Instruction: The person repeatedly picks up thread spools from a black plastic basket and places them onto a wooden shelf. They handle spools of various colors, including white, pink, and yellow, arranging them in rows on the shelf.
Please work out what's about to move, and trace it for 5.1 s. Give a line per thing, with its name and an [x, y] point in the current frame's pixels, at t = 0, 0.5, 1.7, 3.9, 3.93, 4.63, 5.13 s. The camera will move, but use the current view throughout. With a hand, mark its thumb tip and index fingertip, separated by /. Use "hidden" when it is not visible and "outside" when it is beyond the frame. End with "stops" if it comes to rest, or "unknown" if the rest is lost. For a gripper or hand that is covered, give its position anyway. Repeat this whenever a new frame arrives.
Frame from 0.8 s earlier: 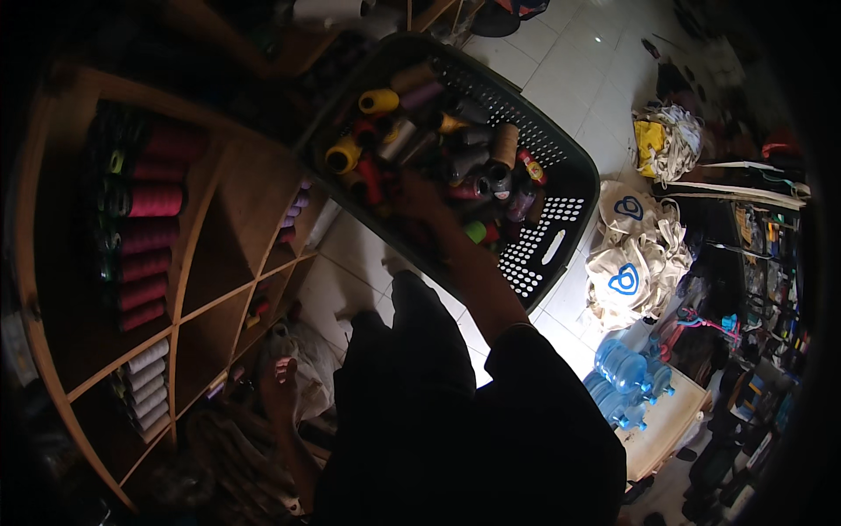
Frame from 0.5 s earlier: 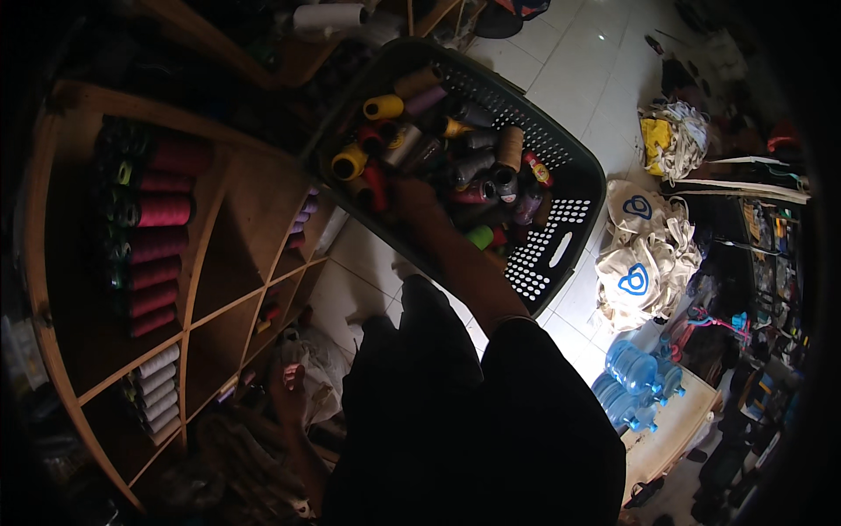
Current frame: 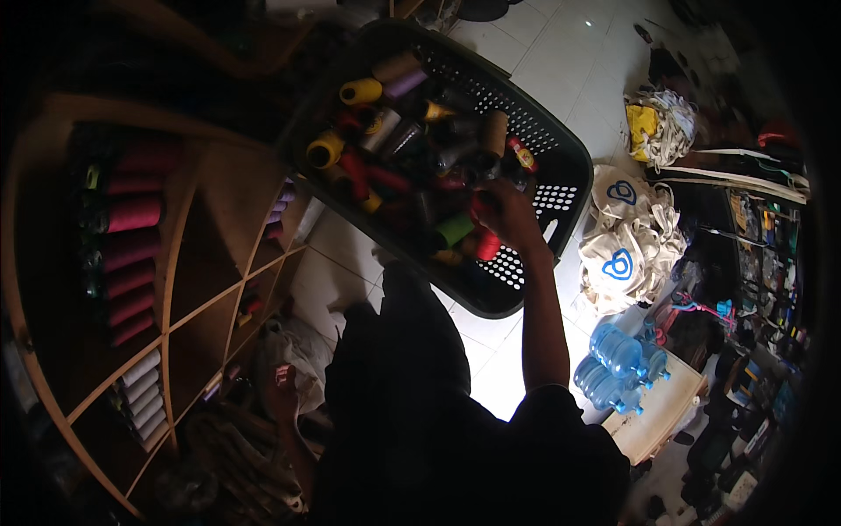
large yellow thread spool: [325, 150] [325, 150] [325, 150] [282, 336] [282, 334] [283, 305] [365, 201]
yellow thread spool: [360, 92] [360, 92] [360, 92] [372, 90] [373, 89] [411, 142] [426, 200]
red thread spool: [482, 208] [492, 238] [492, 238] [492, 238] [492, 238] [492, 238] hidden
left hand: [291, 368]/[289, 367] [286, 368]/[284, 367] [289, 373]/[287, 374] [300, 347]/[267, 331] [300, 348]/[267, 332] [299, 321]/[269, 300] [373, 223]/[344, 190]
right hand: [480, 213]/[480, 189] [405, 237]/[394, 217] [372, 218]/[371, 204] [345, 105]/[360, 79] [347, 105]/[361, 79] [415, 153]/[433, 132] [419, 204]/[427, 178]

